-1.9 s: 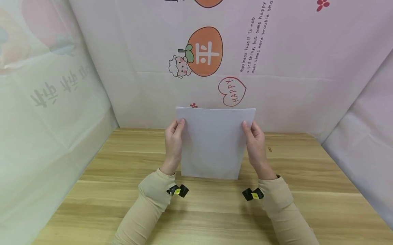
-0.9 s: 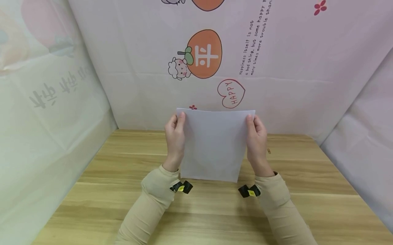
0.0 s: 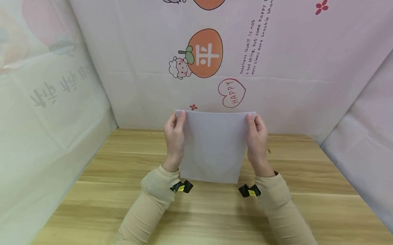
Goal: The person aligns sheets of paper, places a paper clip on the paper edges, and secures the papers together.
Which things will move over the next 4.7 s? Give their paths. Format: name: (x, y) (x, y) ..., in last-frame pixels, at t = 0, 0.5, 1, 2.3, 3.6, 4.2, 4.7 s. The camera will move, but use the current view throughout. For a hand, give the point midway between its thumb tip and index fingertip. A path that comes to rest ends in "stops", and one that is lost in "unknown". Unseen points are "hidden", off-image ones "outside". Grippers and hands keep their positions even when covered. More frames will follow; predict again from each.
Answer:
right hand: (251, 116) (252, 114) (252, 114) (253, 113) (251, 118) (251, 119) (253, 126)

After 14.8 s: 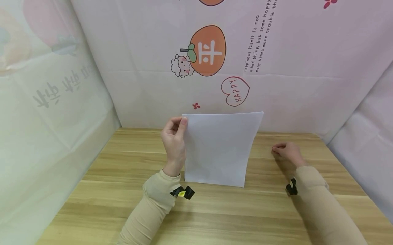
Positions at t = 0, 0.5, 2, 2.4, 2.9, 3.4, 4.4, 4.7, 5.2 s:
small dark paper clip: (273, 151) (271, 150) (266, 148) (263, 147) (260, 147) (258, 147) (254, 142) (249, 140) (244, 137)
right hand: (277, 148) (275, 147) (271, 145) (268, 144) (265, 144) (263, 144) (259, 139) (255, 137) (250, 134)

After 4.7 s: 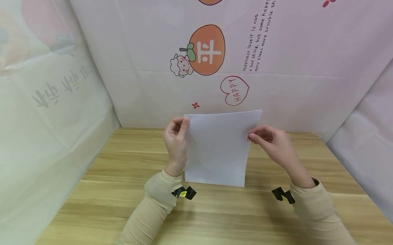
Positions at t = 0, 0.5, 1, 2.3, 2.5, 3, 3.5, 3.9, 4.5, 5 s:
small dark paper clip: (248, 139) (243, 137) (238, 133) (225, 126) (224, 124) (218, 120) (214, 117) (212, 114) (208, 113) (207, 113)
left hand: (191, 119) (192, 120) (193, 120) (196, 121) (197, 121) stops
right hand: (254, 136) (249, 133) (243, 131) (231, 123) (229, 122) (224, 117) (220, 114) (217, 110) (214, 109) (212, 109)

